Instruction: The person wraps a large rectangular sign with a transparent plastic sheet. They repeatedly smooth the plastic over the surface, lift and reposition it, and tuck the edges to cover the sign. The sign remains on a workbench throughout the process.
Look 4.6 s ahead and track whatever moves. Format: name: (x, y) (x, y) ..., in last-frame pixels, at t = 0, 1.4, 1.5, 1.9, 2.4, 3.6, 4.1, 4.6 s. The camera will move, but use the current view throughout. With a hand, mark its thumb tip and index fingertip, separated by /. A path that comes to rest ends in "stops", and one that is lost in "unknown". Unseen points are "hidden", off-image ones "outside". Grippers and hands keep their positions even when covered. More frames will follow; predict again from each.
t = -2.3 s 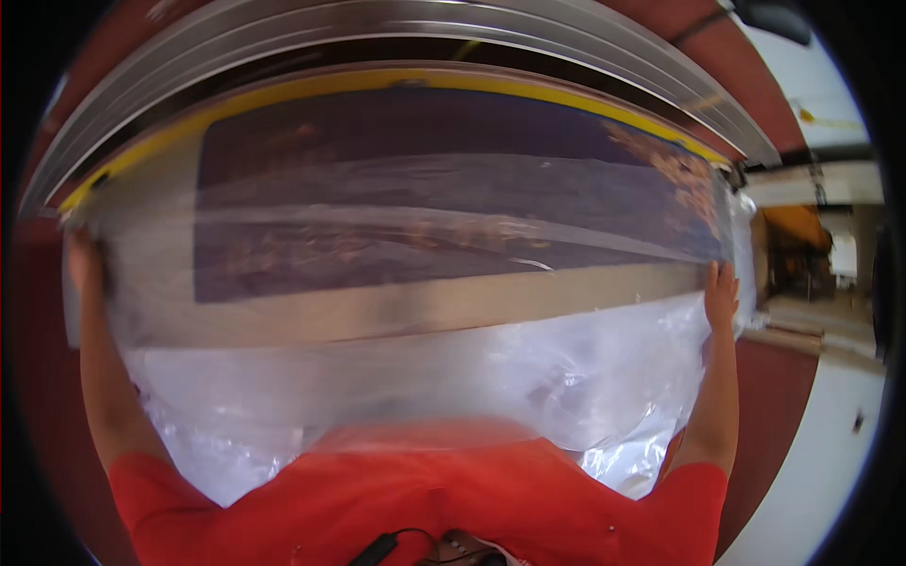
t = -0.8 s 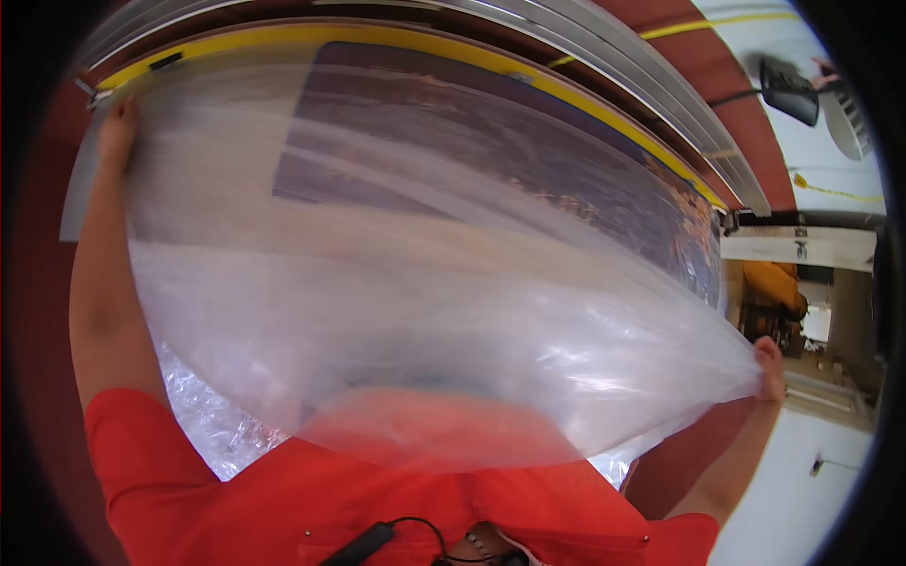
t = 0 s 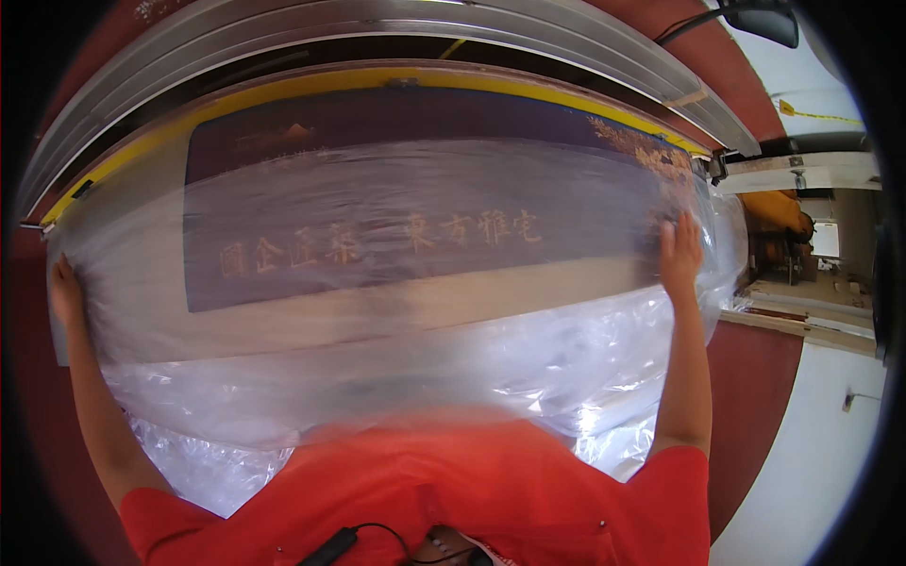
transparent plastic sheet: (403, 290) (358, 236) (358, 239) (367, 244) (372, 276) (349, 330) (349, 342) (350, 364)
left hand: (63, 257)/(65, 266) (76, 181)/(73, 199) (75, 192)/(67, 208) (63, 186)/(72, 188) (195, 106)/(196, 97) (87, 345)/(86, 355) (88, 353)/(92, 358) (83, 392)/(86, 389)
right hand: (661, 234)/(684, 214) (619, 100)/(619, 116) (633, 106)/(624, 114) (619, 100)/(612, 113) (516, 119)/(511, 131) (541, 217)/(571, 186) (544, 243)/(571, 199) (571, 226)/(579, 219)

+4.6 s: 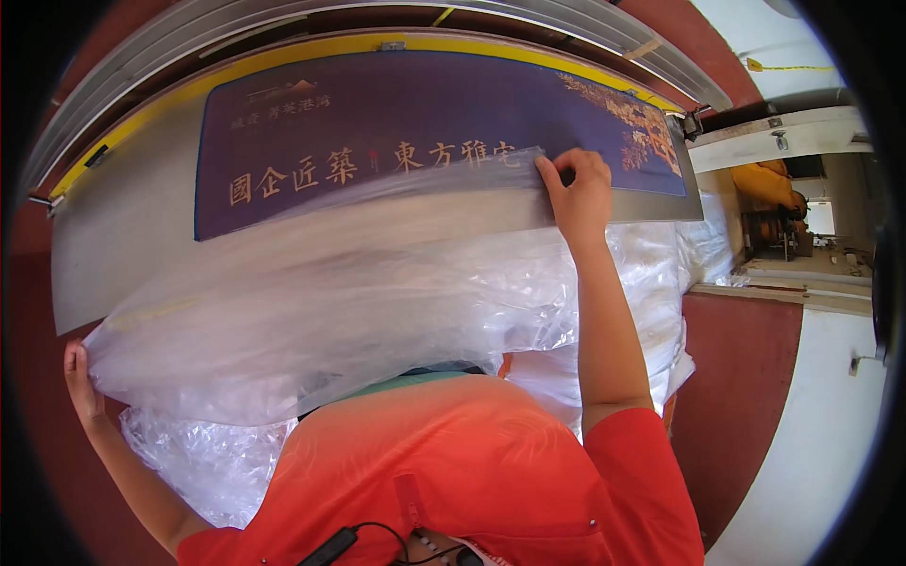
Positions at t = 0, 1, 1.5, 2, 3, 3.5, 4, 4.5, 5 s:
transparent plastic sheet: (347, 290) (344, 186) (341, 189) (303, 233) (428, 317) (458, 216) (439, 210) (542, 201) (487, 237)
left hand: (80, 349)/(85, 346) (108, 134)/(101, 157) (93, 148)/(100, 154) (87, 341)/(95, 342) (58, 308)/(56, 305) (69, 212)/(64, 209) (88, 338)/(99, 274) (97, 227)/(89, 209) (85, 231)/(78, 214)
right hand: (552, 164)/(559, 159) (551, 56)/(551, 68) (565, 57)/(551, 62) (429, 88)/(426, 96) (740, 282)/(735, 274) (668, 197)/(680, 184) (681, 214)/(686, 197) (731, 245)/(724, 255) (576, 285)/(589, 274)

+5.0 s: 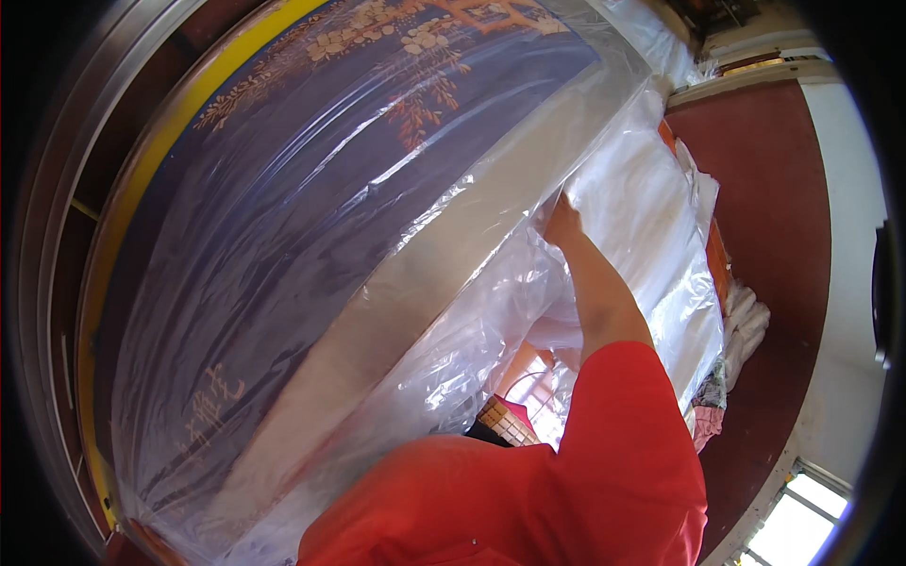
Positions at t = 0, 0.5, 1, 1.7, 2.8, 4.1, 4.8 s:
transparent plastic sheet: (382, 283) (362, 318) (362, 558) (309, 417) (215, 503) (260, 440) (263, 445)
left hand: (144, 526)/(131, 518) (105, 499)/(88, 485) outside unknown
right hand: (537, 219)/(546, 195) (601, 281)/(604, 273) (567, 564)/(558, 542) (630, 257)/(633, 207) (157, 395)/(161, 387) (576, 90)/(591, 36) (236, 300)/(210, 243)

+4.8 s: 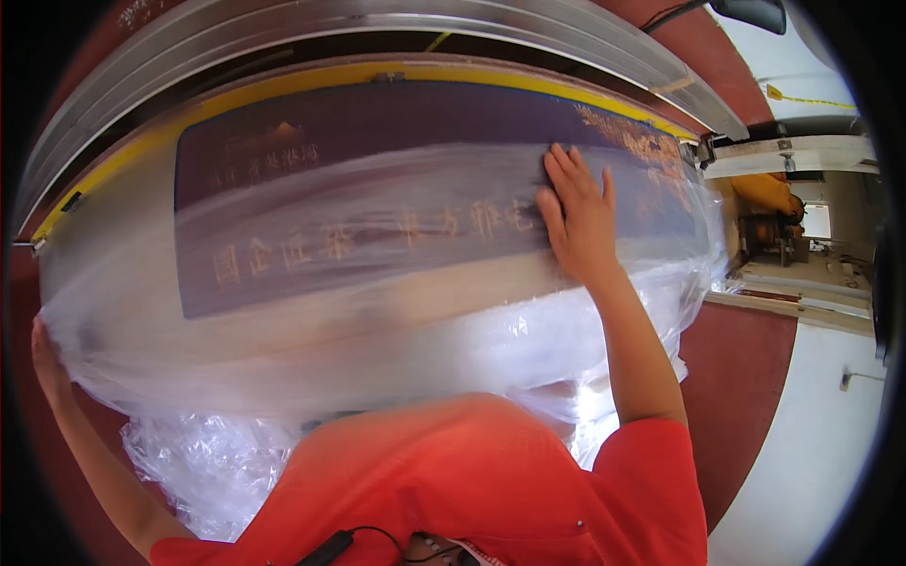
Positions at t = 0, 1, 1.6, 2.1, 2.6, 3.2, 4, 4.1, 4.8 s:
transparent plastic sheet: (382, 290) (366, 230) (365, 233) (350, 273) (461, 280) (353, 297) (341, 242) (346, 237) (310, 264)
left hand: (38, 327)/(42, 316) (74, 170)/(67, 198) (64, 186)/(76, 181) (64, 221)/(63, 222) (194, 242)/(181, 258) (79, 339)/(79, 354) (86, 162)/(87, 179) (95, 151)/(91, 172) (79, 178)/(94, 175)
right hand: (544, 192)/(557, 158) (602, 88)/(608, 105) (614, 94)/(606, 103) (514, 110)/(512, 116) (572, 179)/(593, 156) (523, 186)/(558, 142) (616, 91)/(611, 107) (616, 87)/(611, 103) (622, 93)/(606, 97)

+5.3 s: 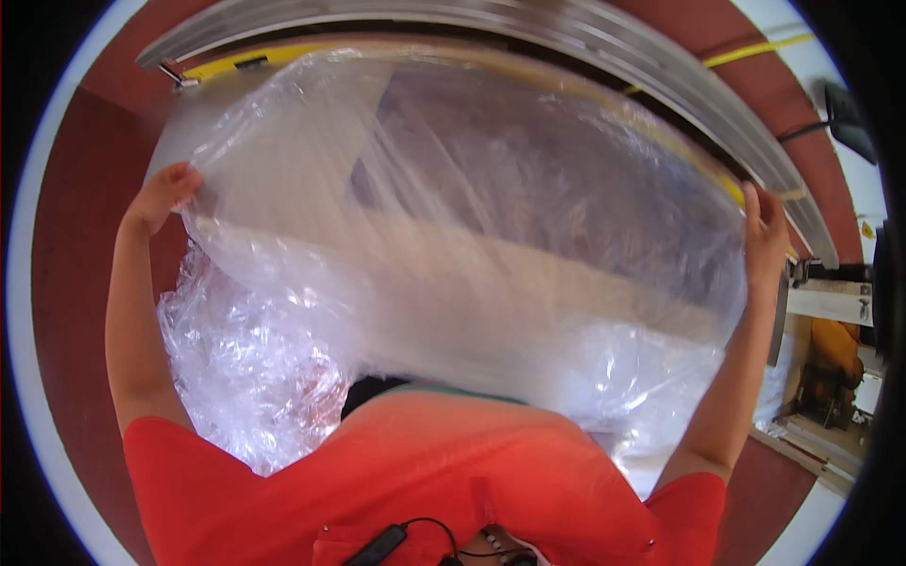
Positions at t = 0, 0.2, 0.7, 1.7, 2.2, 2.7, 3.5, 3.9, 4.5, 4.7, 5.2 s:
transparent plastic sheet: (460, 233) (465, 246) (554, 311) (571, 358) (466, 288) (580, 387) (556, 307) (430, 278) (378, 273) (375, 270) (454, 331)
left hand: (199, 173)/(195, 184) (196, 137)/(192, 150) unknown
right hand: (751, 191)/(754, 189) (495, 367)/(493, 344) (795, 327)/(815, 311) (553, 380)/(552, 371) (394, 354)/(386, 337) (793, 480)/(799, 474) (711, 340)/(729, 311) (761, 266)/(768, 247) (466, 373)/(484, 345) (294, 302)/(312, 291) (683, 389)/(679, 370)

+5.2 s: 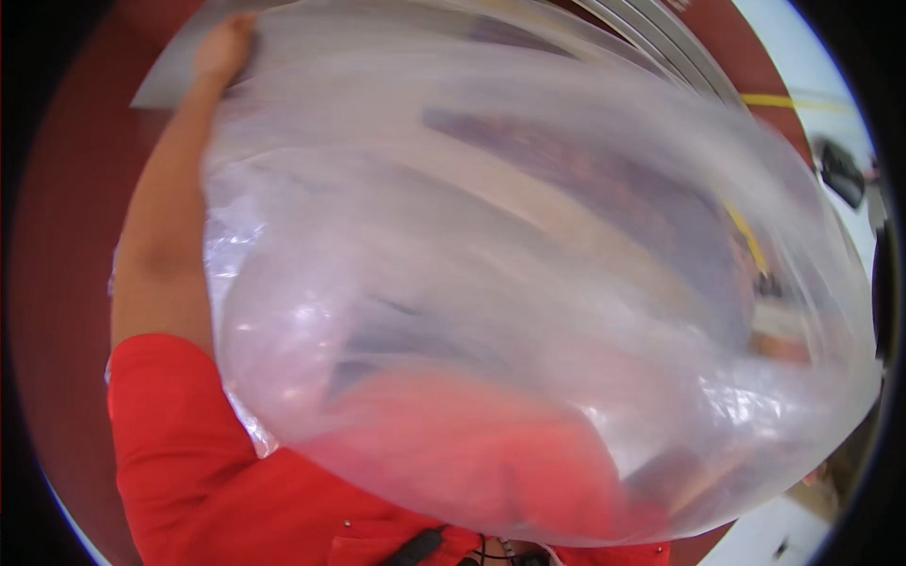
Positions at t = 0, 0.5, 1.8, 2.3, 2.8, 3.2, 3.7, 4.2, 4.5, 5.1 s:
transparent plastic sheet: (510, 276) (590, 292) (592, 252) (568, 225) (550, 190) (556, 194) (527, 219) (611, 257) (599, 264) (665, 259)
left hand: (253, 19)/(239, 26) (249, 20)/(243, 17) (138, 62)/(161, 57) (190, 16)/(184, 19) outside outside (169, 19)/(162, 22) (692, 192)/(685, 186) (543, 111)/(533, 113) outside
right hand: (678, 362)/(673, 347) (746, 419)/(752, 420) (726, 248)/(729, 248) (743, 258)/(736, 260) (743, 227)/(736, 238) (753, 235)/(742, 234) (708, 203)/(702, 202) (700, 201)/(698, 205) (660, 199)/(663, 201) (817, 390)/(819, 388)

